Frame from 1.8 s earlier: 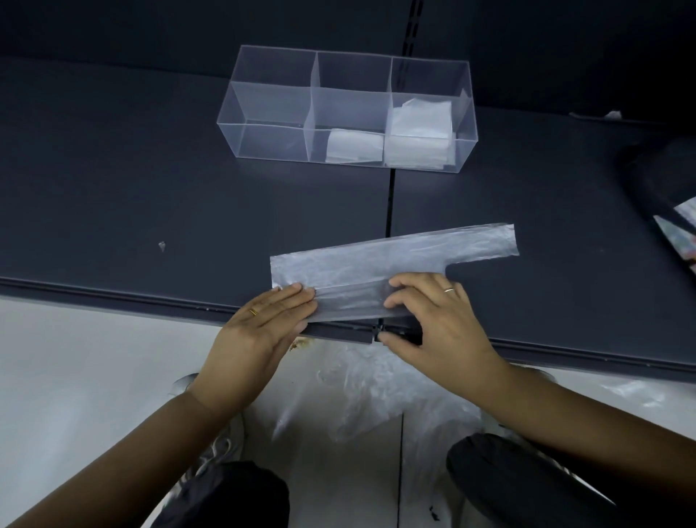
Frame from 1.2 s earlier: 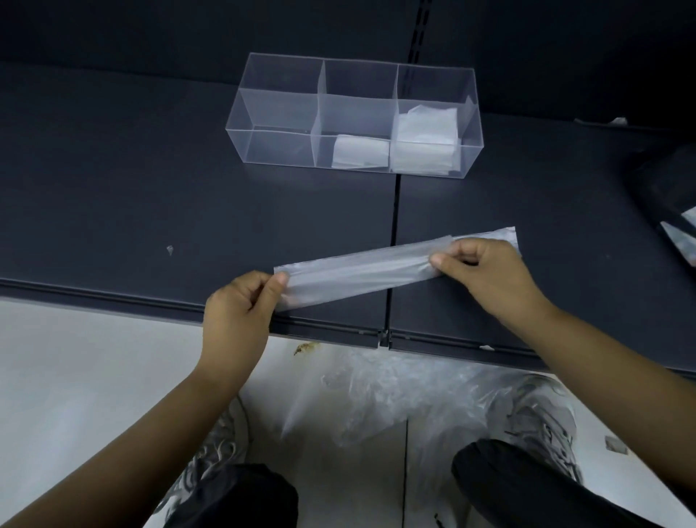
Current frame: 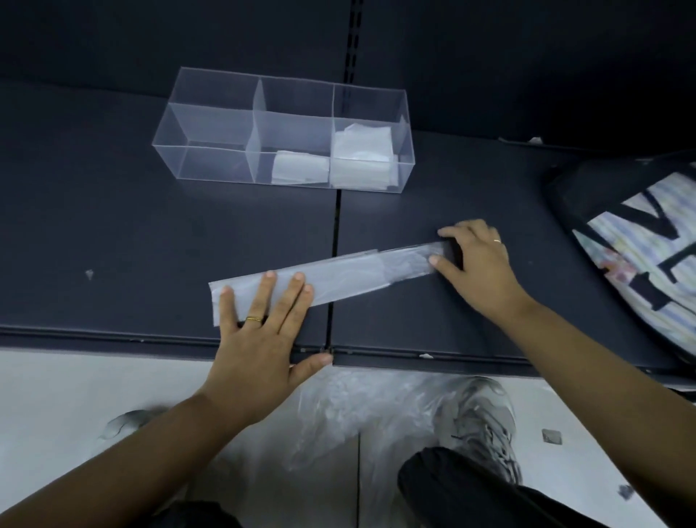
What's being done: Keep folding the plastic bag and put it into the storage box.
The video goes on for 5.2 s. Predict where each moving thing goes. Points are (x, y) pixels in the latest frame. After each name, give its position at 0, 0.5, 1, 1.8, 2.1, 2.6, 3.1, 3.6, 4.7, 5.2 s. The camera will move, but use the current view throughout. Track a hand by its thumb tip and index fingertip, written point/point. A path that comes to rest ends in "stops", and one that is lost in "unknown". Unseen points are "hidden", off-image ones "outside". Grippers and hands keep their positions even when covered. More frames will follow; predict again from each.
translucent plastic bag: (332, 279) (337, 286) (341, 287) (338, 286) (336, 287) (352, 305) (345, 294) (343, 302) (314, 307) (313, 301)
left hand: (328, 350)/(302, 297) (367, 352)/(359, 282) (381, 349)/(352, 289) (409, 349)/(379, 279) (406, 342)/(366, 276) (441, 349)/(428, 287) (345, 269)/(372, 268) (341, 258)/(377, 264) (264, 258)/(272, 260) (330, 343)/(334, 305)
right hand: (434, 254)/(440, 232) (442, 333)/(444, 315) (444, 278)/(453, 277) (447, 283)/(449, 265) (447, 283)/(451, 289) (445, 330)/(439, 316) (369, 303)/(342, 280) (351, 277)/(344, 277) (358, 326)/(362, 317) (363, 299)/(361, 294)

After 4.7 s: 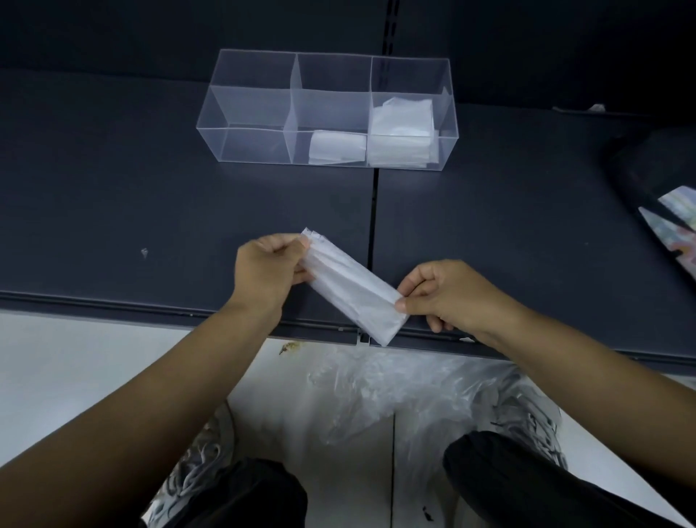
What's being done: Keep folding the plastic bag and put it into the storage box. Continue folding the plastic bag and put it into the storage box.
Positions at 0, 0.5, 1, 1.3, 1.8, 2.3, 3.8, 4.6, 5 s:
translucent plastic bag: (351, 287) (351, 280) (342, 260) (338, 267) (333, 265) (330, 286) (315, 136) (322, 139) (322, 139)
translucent plastic bag: (364, 394) (364, 394) (364, 394) (364, 394) (364, 394) (364, 394) (364, 394) (339, 392) (370, 303)
left hand: (302, 239)/(309, 240) (368, 323)/(372, 286) (330, 260)/(341, 274) (305, 256)/(304, 235) (343, 284)/(313, 236) (354, 305)/(312, 199) (310, 293)/(311, 267) (314, 304)/(341, 280) (296, 250)/(303, 253)
right hand: (395, 307)/(400, 298) (402, 279)/(399, 274) (355, 278)/(364, 278) (350, 280)/(360, 275) (345, 269)/(355, 276) (345, 287)/(325, 254) (308, 124)/(361, 146) (342, 366)/(362, 375) (456, 211)/(458, 240)

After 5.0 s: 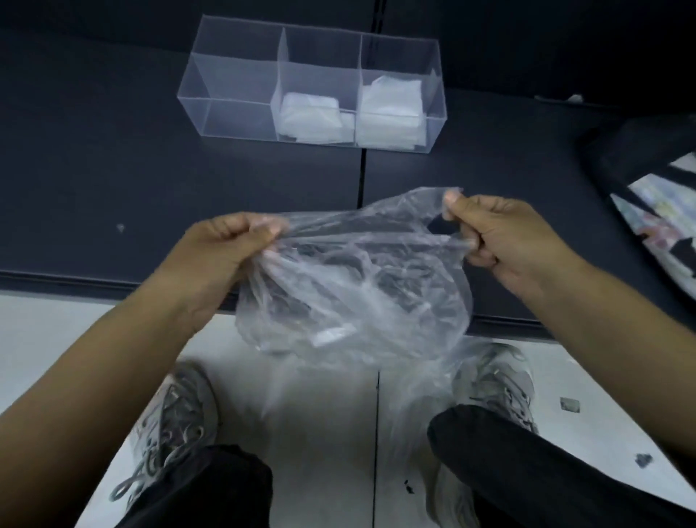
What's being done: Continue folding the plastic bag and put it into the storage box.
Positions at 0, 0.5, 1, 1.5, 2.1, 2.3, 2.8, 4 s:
translucent plastic bag: (357, 283) (365, 243) (371, 236) (346, 284) (363, 314) (351, 316) (308, 283) (279, 277)
left hand: (284, 224)/(291, 229) (364, 274)/(325, 218) (279, 228)/(268, 239) (259, 214)/(252, 230) (285, 228)/(265, 207) (380, 208)/(374, 199) (273, 178)/(277, 192) (233, 171)/(236, 181)
right hand: (443, 189)/(446, 217) (379, 284)/(387, 203) (443, 187)/(445, 201) (437, 222)/(442, 230) (412, 224)/(411, 247) (370, 219)/(376, 239) (404, 242)/(393, 211) (432, 272)/(448, 286)

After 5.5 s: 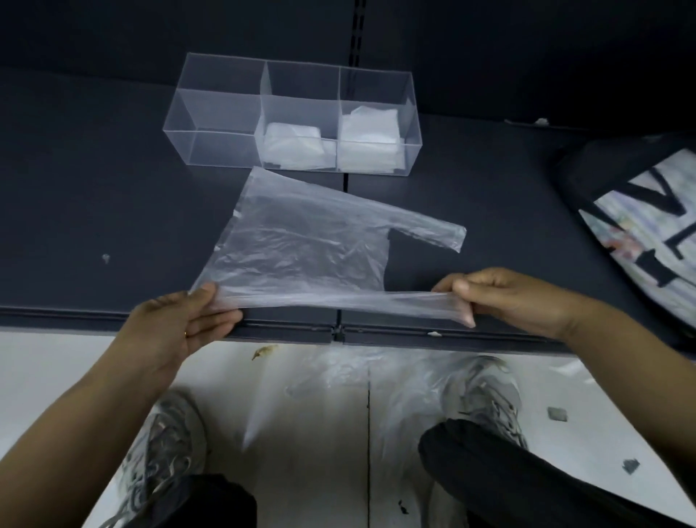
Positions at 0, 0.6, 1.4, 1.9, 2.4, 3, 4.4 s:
translucent plastic bag: (310, 248) (330, 242) (337, 256) (341, 263) (343, 262) (338, 268) (324, 242)
left hand: (215, 284)/(223, 295) (234, 289)/(241, 298) (256, 313)/(265, 328) (225, 261)/(219, 279) (284, 301)/(268, 260) (298, 342)/(298, 333) (287, 267)/(270, 219)
right hand: (445, 287)/(464, 323) (469, 301)/(481, 298) (470, 286)/(471, 264) (449, 263)/(444, 235) (434, 262)/(447, 227) (312, 370)/(304, 304) (263, 247)/(263, 207)

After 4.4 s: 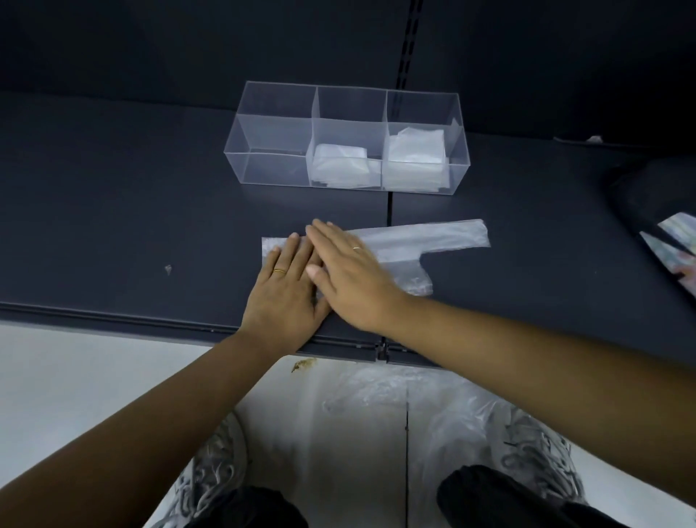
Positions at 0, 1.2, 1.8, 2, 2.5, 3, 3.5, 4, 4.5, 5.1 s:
translucent plastic bag: (370, 259) (366, 270) (358, 264) (361, 266) (374, 262) (401, 292) (399, 286) (369, 291) (385, 293) (377, 283)
left hand: (334, 283)/(317, 236) (365, 302)/(375, 289) (267, 269)/(273, 273) (293, 258)/(304, 245) (390, 318)/(372, 261) (478, 373)/(461, 286) (413, 272)/(433, 274) (304, 239)/(310, 236) (399, 321)/(410, 296) (349, 261)/(362, 267)
right hand: (312, 263)/(312, 224) (427, 306)/(427, 242) (422, 251)/(431, 257) (420, 249)/(426, 255) (476, 246)/(477, 240) (497, 347)/(495, 335) (426, 294)/(406, 291) (409, 313)/(414, 302) (421, 281)/(417, 282) (393, 288)/(401, 291)

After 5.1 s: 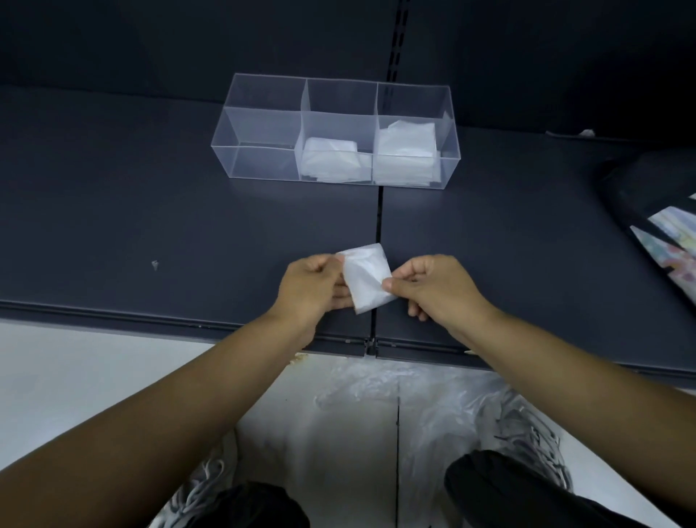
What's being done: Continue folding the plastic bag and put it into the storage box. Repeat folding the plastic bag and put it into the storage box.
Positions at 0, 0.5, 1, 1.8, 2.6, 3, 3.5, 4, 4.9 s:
translucent plastic bag: (367, 278) (368, 279) (364, 273) (339, 134) (321, 149) (331, 149) stops
translucent plastic bag: (437, 422) (437, 422) (437, 422) (437, 422) (437, 422) (436, 434) (406, 344) (426, 266) (417, 287)
left hand: (338, 256)/(351, 262) (376, 297)/(353, 244) (386, 294)/(331, 238) (316, 258)/(314, 260) (335, 305)/(330, 279) (339, 317)/(330, 275) (367, 300)/(363, 307) (403, 234)/(376, 194) (321, 229)/(344, 244)
right hand: (383, 283)/(390, 286) (378, 285)/(387, 288) (369, 288)/(378, 270) (345, 124)/(356, 118) (318, 133)/(349, 164) (436, 416)/(424, 381) (429, 249)/(442, 266) (452, 240)/(446, 203) (495, 202)/(502, 213)

